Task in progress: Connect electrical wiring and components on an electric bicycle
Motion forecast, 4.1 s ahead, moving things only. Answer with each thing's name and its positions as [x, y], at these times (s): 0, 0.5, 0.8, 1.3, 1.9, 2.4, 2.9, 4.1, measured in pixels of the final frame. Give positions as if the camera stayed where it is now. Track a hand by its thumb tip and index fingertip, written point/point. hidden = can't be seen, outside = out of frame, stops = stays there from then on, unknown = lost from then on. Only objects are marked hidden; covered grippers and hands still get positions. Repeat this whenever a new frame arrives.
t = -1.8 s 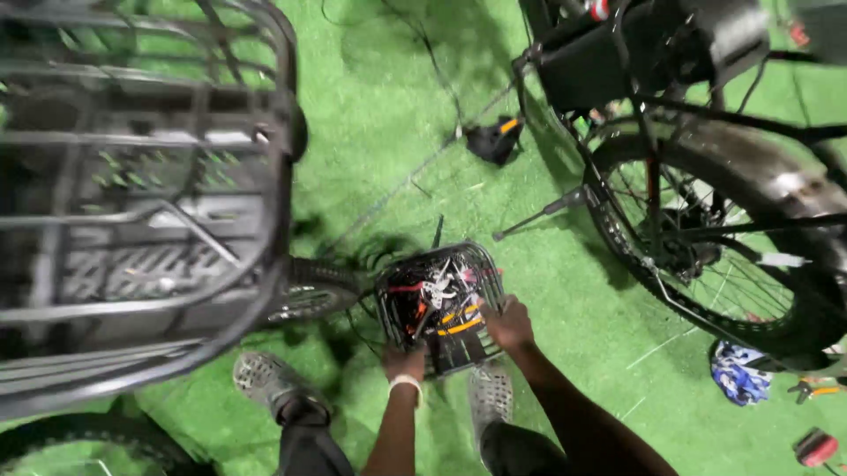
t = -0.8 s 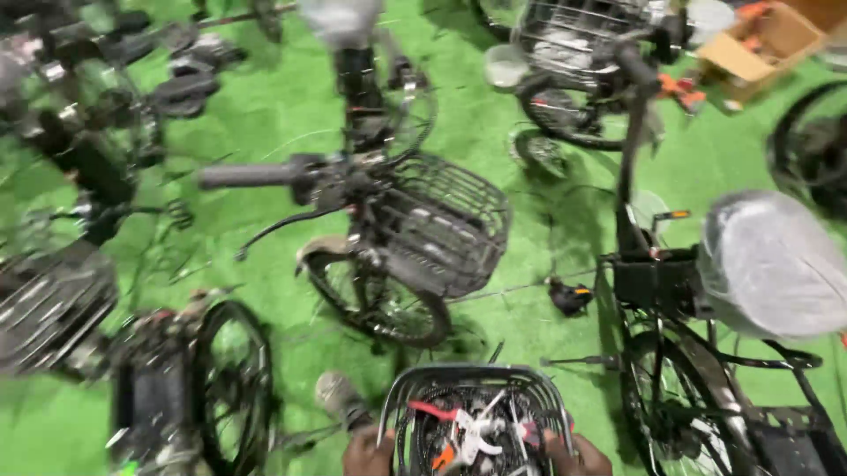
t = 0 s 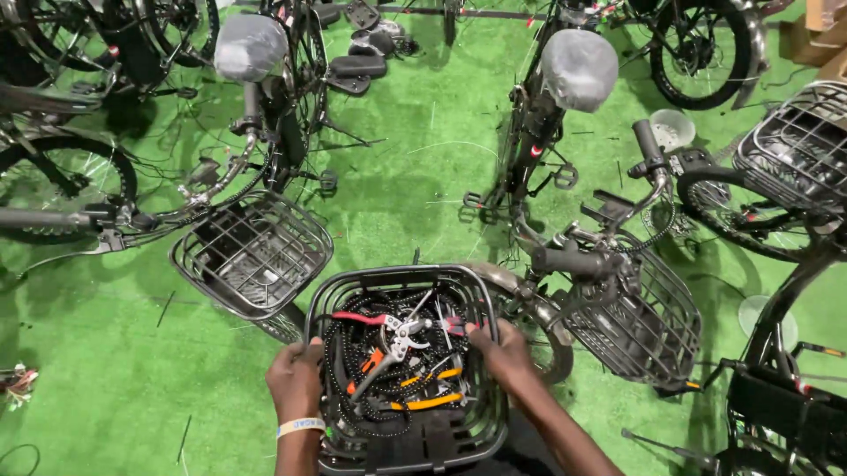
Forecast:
black wire basket of tools: [404, 366] [392, 248] [413, 187] [442, 96] [454, 43] [465, 73] [440, 104] [439, 221]
left hand: [318, 340]/[317, 344] [316, 213]/[315, 222] [356, 130]/[351, 138] [413, 22]/[404, 38] outside [478, 2]/[478, 9] [474, 55]/[473, 61] [455, 188]/[455, 194]
right hand: [467, 325]/[490, 322] [457, 193]/[460, 206] [486, 135]/[486, 150] [495, 57]/[495, 72] [511, 13]/[508, 33] [493, 62]/[484, 68] [449, 112]/[445, 115] [456, 218]/[442, 237]

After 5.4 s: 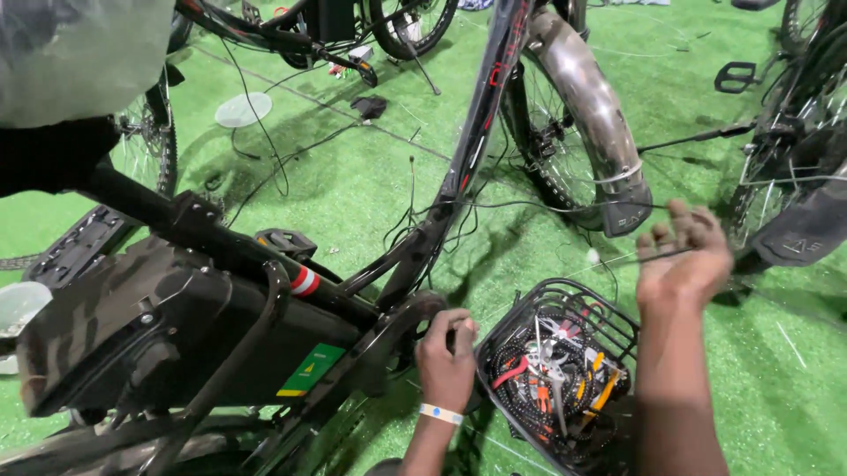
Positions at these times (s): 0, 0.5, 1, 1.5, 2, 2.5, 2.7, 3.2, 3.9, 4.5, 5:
black wire basket of tools: [559, 374] [559, 374] [559, 374] [559, 374] [559, 374] [559, 374] [559, 374] [559, 374] [559, 374] [559, 374] [570, 396]
thin tangled black wire: [556, 208] [473, 238] [467, 238] [356, 156] [365, 240] stops
long black brake cable: hidden hidden hidden hidden [515, 51] [525, 86] [515, 185] [431, 291] outside [458, 355] hidden
left hand: [465, 324]/[470, 317] [461, 211]/[466, 200] [429, 259]/[430, 235] [275, 177]/[260, 169] [477, 83]/[466, 54] [504, 102]/[510, 78] [479, 230]/[486, 219] [358, 369]/[364, 350] outside [465, 420]/[461, 415] [543, 429]/[512, 435]
right hand: [680, 228]/[688, 207] [465, 181]/[460, 151] [495, 217]/[493, 214] [497, 143]/[511, 136] outside/[545, 2] [564, 61]/[541, 97] [542, 116]/[533, 132] [454, 268]/[450, 272] [342, 392]/[351, 350] [447, 299]/[459, 297] [577, 333]/[605, 309]

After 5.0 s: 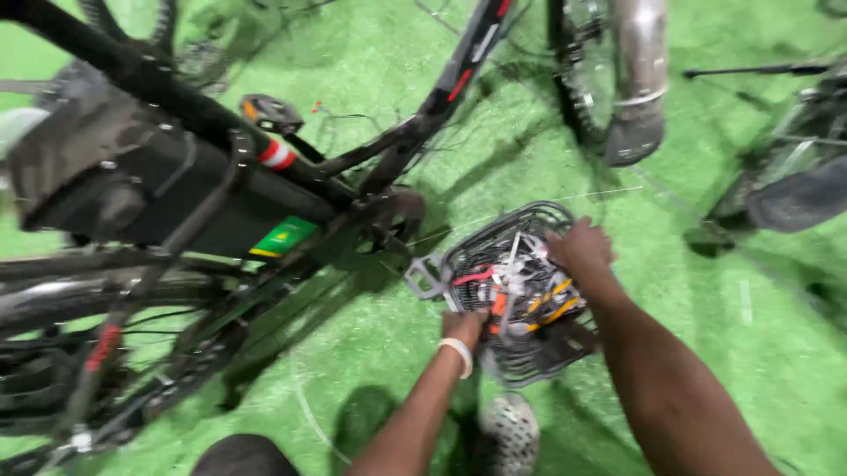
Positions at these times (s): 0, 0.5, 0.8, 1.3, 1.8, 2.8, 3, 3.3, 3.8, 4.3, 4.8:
black wire basket of tools: [523, 291] [533, 329] [544, 331] [560, 314] [542, 348] [291, 416] [222, 461] stops
left hand: [487, 310]/[464, 311] [453, 331]/[453, 335] [474, 322]/[472, 315] [484, 300]/[486, 296] [483, 338]/[474, 334] [191, 389]/[183, 384] [40, 438]/[7, 432] outside outside outside/[19, 398] outside
right hand: [544, 239]/[579, 223] [560, 308]/[585, 303] [585, 299]/[602, 327] [618, 285]/[643, 294] [596, 311]/[613, 315] [356, 343]/[359, 330] [150, 397]/[168, 367] outside outside outside outside

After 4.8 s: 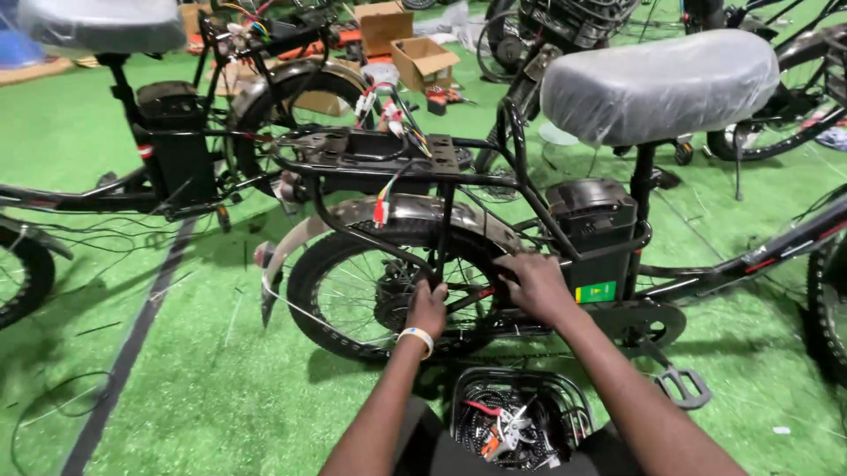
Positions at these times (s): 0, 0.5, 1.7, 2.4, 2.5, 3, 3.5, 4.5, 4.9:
motor cable with red and white connectors: [381, 208] [379, 193] [436, 93] [435, 90] [442, 94] [455, 103] [466, 102] stops
silver controller with colored wiring harness: [381, 130] [381, 130] [379, 128] [348, 49] [354, 70] [367, 122] [377, 123] [367, 46] [326, 120]
left hand: [441, 287]/[437, 295] [389, 186]/[388, 185] [382, 109]/[386, 90] outside outside [350, 87]/[347, 69] [376, 123]/[375, 91] [370, 29]/[396, 26] [369, 138]/[379, 136]
right hand: [500, 278]/[498, 268] [507, 273]/[511, 268] [432, 103]/[429, 110] [429, 99]/[424, 109] [433, 105]/[431, 110] [444, 107]/[439, 107] [457, 119]/[452, 109] [455, 107]/[452, 103] [452, 108]/[445, 107]

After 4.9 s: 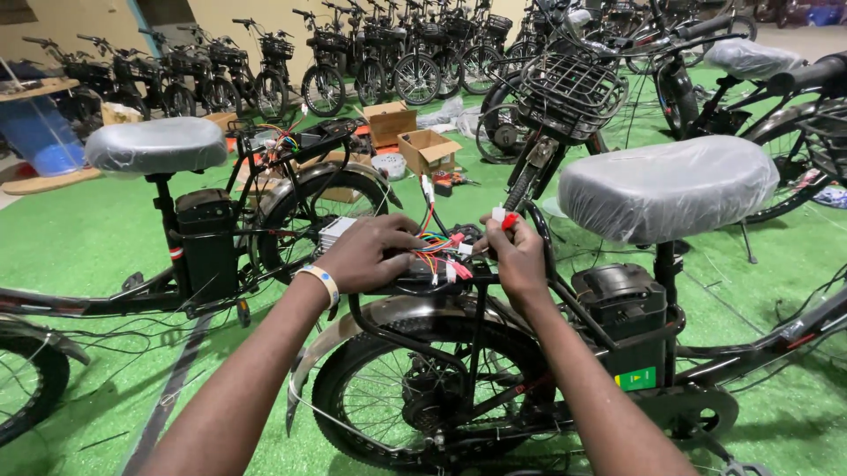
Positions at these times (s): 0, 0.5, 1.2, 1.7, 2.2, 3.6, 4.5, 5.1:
motor cable with red and white connectors: [506, 221] [500, 216] [504, 214] [484, 220] [481, 222] [481, 232] stops
left hand: [414, 256]/[422, 252] [421, 216]/[410, 193] [444, 228]/[448, 212] [429, 218]/[437, 209] [439, 243]/[445, 244] [436, 237]/[439, 231] [439, 242]/[440, 239] [440, 246]/[441, 242]
right hand: [489, 223]/[481, 221] [484, 219]/[473, 214] [490, 219]/[480, 216] [479, 224]/[479, 216] [477, 227]/[476, 219] [462, 243]/[468, 223] [461, 246]/[464, 227] [459, 241]/[462, 227]

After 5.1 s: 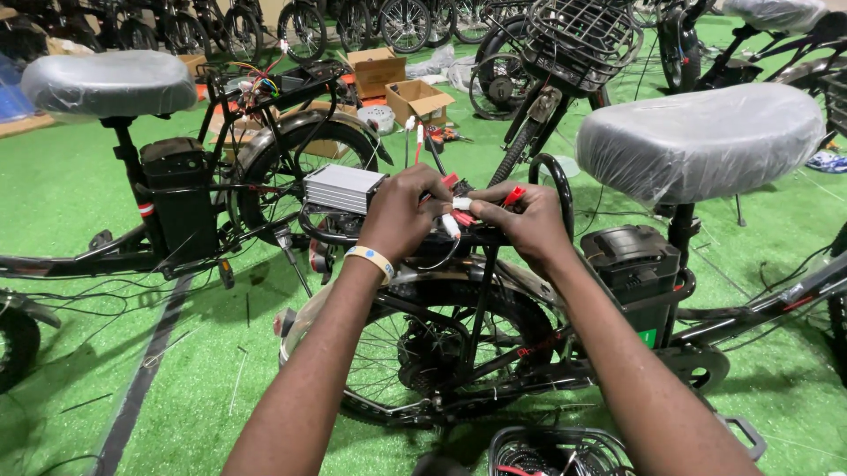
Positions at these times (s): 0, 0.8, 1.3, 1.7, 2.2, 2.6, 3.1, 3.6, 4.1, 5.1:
motor cable with red and white connectors: [500, 200] [512, 184] [489, 191] [494, 193] [497, 189] [512, 184] [514, 176] [518, 184] [502, 188] [519, 180]
left hand: [447, 210]/[450, 205] [423, 188]/[430, 162] [425, 191]/[434, 172] [433, 189]/[430, 167] [430, 164]/[439, 150] [421, 190]/[436, 164] [433, 200]/[445, 172] [441, 225]/[441, 202] [423, 168]/[426, 160] [428, 200]/[446, 180]
right hand: [472, 204]/[474, 188] [497, 190]/[493, 180] [468, 202]/[466, 196] [460, 202]/[461, 197] [468, 198]/[468, 193] [474, 194]/[477, 184] [498, 182]/[495, 169] [501, 181]/[500, 169] [492, 191]/[495, 174] [506, 175]/[504, 178]

